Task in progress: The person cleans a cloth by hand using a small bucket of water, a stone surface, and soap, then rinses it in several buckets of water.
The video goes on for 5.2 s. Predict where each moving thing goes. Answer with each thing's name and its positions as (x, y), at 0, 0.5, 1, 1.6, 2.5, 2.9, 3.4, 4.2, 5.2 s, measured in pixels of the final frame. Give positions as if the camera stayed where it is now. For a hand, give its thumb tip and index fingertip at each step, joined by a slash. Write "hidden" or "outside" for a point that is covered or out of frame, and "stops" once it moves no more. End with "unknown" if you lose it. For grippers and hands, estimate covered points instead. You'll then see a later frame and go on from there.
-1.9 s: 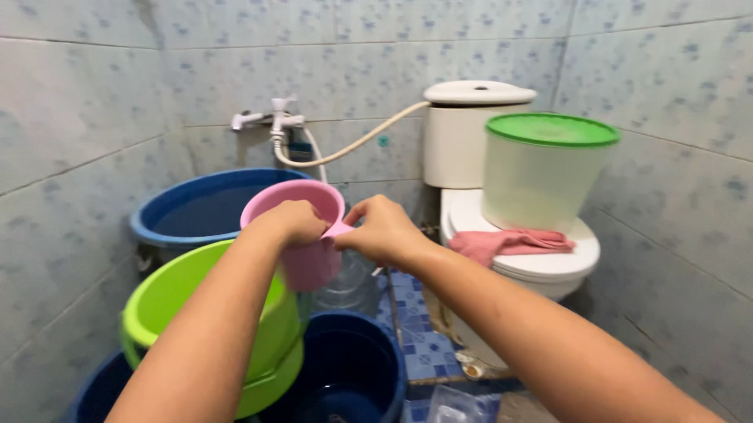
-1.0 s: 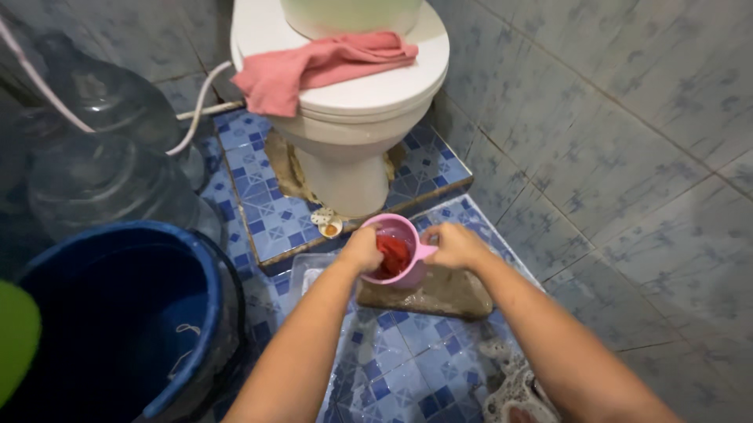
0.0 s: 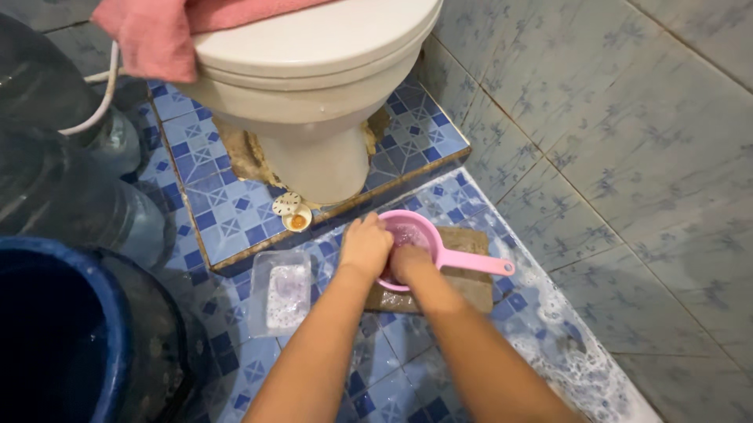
pink plastic water dipper: (408, 247) (405, 261) (406, 253) (412, 261) (412, 261) (412, 261) (413, 246) (436, 259) (436, 259)
red cloth: (398, 251) (405, 247) (399, 258) (412, 228) (410, 222) (402, 232) (388, 259) (407, 214) (403, 226)
left hand: (380, 243)/(382, 242) (402, 246)/(396, 226) (390, 227)/(399, 207) (411, 255)/(418, 216) (398, 186)/(400, 196) (394, 224)/(395, 202) (385, 246)/(395, 213) (431, 204)/(411, 187) (410, 199)/(406, 212)
right hand: (387, 268)/(391, 255) (403, 220)/(391, 216) (412, 248)/(401, 241) (416, 194)/(400, 190) (439, 193)/(430, 194) (409, 227)/(407, 221) (392, 258)/(389, 258) (412, 196)/(398, 205) (386, 245)/(394, 240)

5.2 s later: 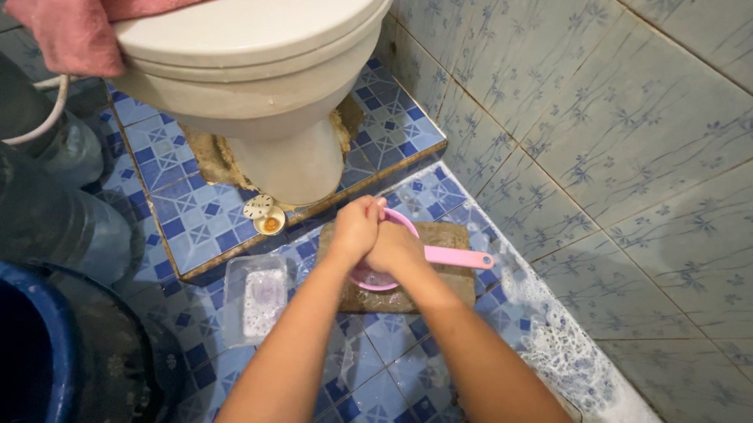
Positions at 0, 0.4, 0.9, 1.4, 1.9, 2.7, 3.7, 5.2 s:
pink plastic water dipper: (384, 253) (384, 253) (384, 253) (384, 253) (376, 255) (340, 231) (369, 248) (363, 279)
red cloth: (374, 228) (370, 234) (364, 242) (358, 249) (345, 224) (354, 177) (347, 202) (191, 51)
pink cloth: (85, 29) (85, 29) (85, 29) (85, 29) (85, 29) (85, 29) (85, 29) outside
left hand: (383, 200)/(381, 214) (368, 192)/(376, 207) (353, 183)/(358, 219) (335, 199)/(338, 217) (320, 202)/(298, 199) (345, 184)/(314, 165) (327, 179)/(310, 176) (132, 11)/outside
right hand: (363, 249)/(372, 243) (372, 247)/(354, 252) (345, 244)/(347, 233) (363, 275)/(359, 234) (409, 265)/(404, 258) (380, 258)/(388, 259) (409, 276)/(392, 248) (191, 59)/outside

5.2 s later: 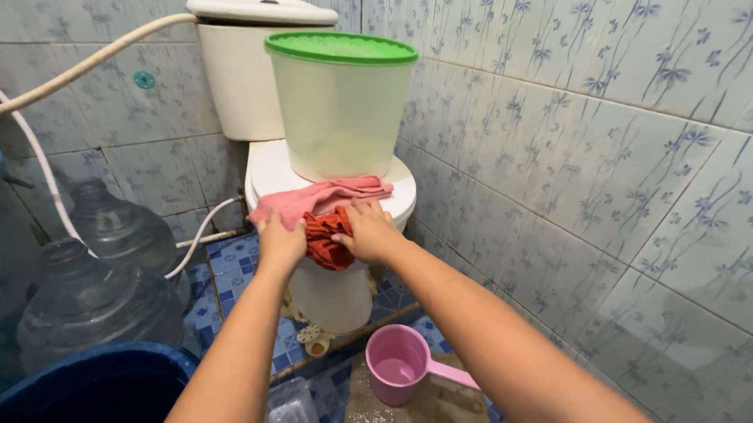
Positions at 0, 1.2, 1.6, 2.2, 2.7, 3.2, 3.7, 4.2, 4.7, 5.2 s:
pink plastic water dipper: (399, 363) (399, 363) (399, 363) (399, 363) (399, 363) (399, 363) (399, 363) (399, 363) (408, 373) (358, 337)
red cloth: (328, 237) (458, 345) (454, 357) (437, 368) (434, 369) (439, 378) (444, 380) (451, 350) (378, 402) (331, 368)
pink cloth: (315, 200) (454, 377) (474, 404) (463, 416) outside (465, 361) (489, 372) (477, 363) (397, 384) (306, 343)
left hand: (302, 220)/(271, 208) (436, 318)/(441, 309) (451, 330)/(437, 315) (437, 337)/(420, 338) (416, 330)/(423, 333) (436, 344)/(446, 343) (466, 355)/(455, 352) (460, 349)/(455, 350) (379, 368)/(366, 368) (327, 331)/(317, 335)
right hand: (336, 241)/(347, 209) (464, 343)/(466, 323) (455, 345)/(452, 335) (434, 357)/(428, 348) (460, 340)/(419, 358) (463, 326)/(464, 333) (455, 401)/(460, 394) (441, 377)/(453, 363) (440, 415)/(431, 367) (381, 367)/(381, 335)

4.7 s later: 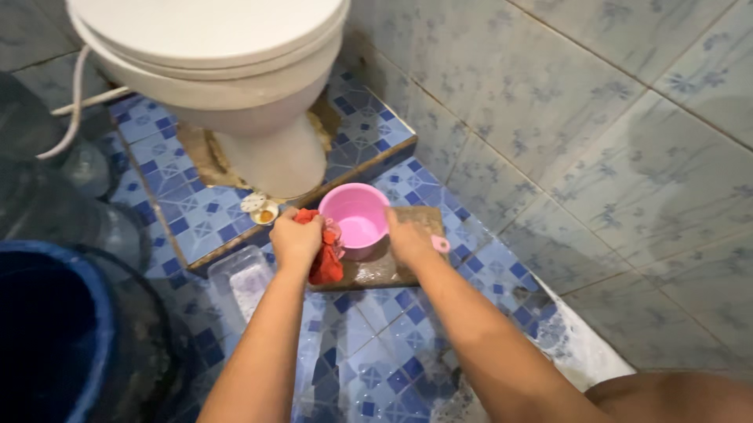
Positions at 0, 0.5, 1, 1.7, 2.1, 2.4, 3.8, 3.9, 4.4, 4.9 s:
pink plastic water dipper: (355, 219) (264, 192) hidden hidden hidden outside hidden hidden (246, 205) (378, 211)
red cloth: (322, 250) (239, 230) hidden hidden hidden outside hidden hidden (291, 197) (387, 225)
pink cloth: (333, 236) (142, 218) hidden hidden hidden hidden hidden hidden hidden (375, 213)
left hand: (319, 216)/(307, 217) (226, 186)/(215, 191) unknown
right hand: (393, 253)/(385, 208) (311, 220)/(310, 183) outside unknown

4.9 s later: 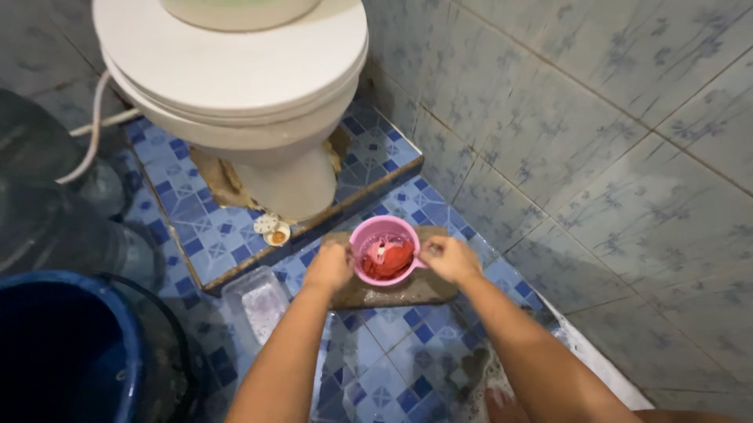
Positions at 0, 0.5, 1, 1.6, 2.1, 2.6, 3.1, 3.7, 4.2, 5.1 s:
pink plastic water dipper: (384, 250) (394, 254) (393, 255) (390, 255) (395, 267) (395, 267) (395, 267) (389, 254) (400, 202) (424, 191)
red cloth: (391, 260) (380, 276) (382, 273) (386, 270) (390, 233) (386, 230) (385, 230) (353, 250) (374, 198) (399, 225)
pink cloth: (379, 248) (387, 258) hidden hidden (414, 199) stops
left hand: (354, 260)/(353, 253) (367, 246)/(359, 237) (367, 243)/(364, 236) (363, 242)/(365, 228) (364, 213)/(374, 212) (373, 191)/(376, 199) (365, 182)/(372, 188) (345, 189)/(348, 200) (356, 186)/(357, 183) (383, 192)/(392, 184)
right hand: (416, 258)/(425, 254) (394, 281)/(375, 254) (378, 259)/(382, 250) (385, 259)/(384, 252) (396, 206)/(398, 208) (409, 195)/(398, 198) (396, 191)/(388, 198) (401, 247)/(408, 233) (411, 221)/(417, 232) (402, 223)/(411, 204)

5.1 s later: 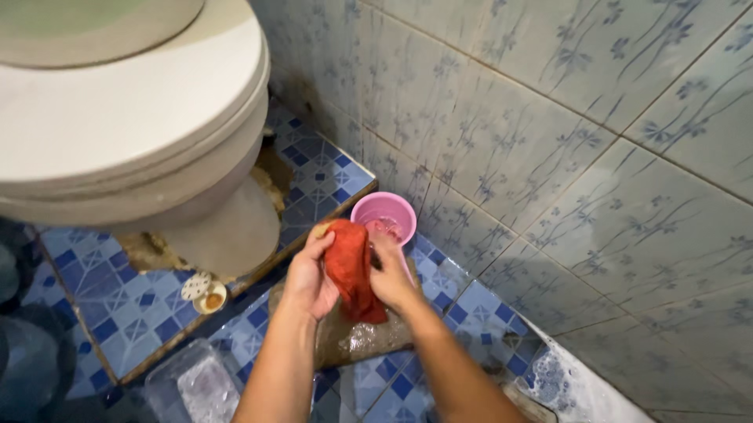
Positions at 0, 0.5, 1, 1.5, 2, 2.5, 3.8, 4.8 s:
red cloth: (352, 268) (341, 296) (386, 312) (378, 298) (363, 277) (369, 287) (377, 293) (371, 308)
left hand: (327, 234)/(337, 222) (290, 305)/(292, 303) (298, 319)/(288, 300) (296, 317)/(282, 296) stops
right hand: (359, 262)/(367, 237) (337, 288)/(338, 277) (334, 320)/(333, 314) (322, 312)/(323, 309) (306, 285)/(311, 279) (312, 304)/(307, 298) (319, 279)/(323, 277) (312, 294)/(316, 294)

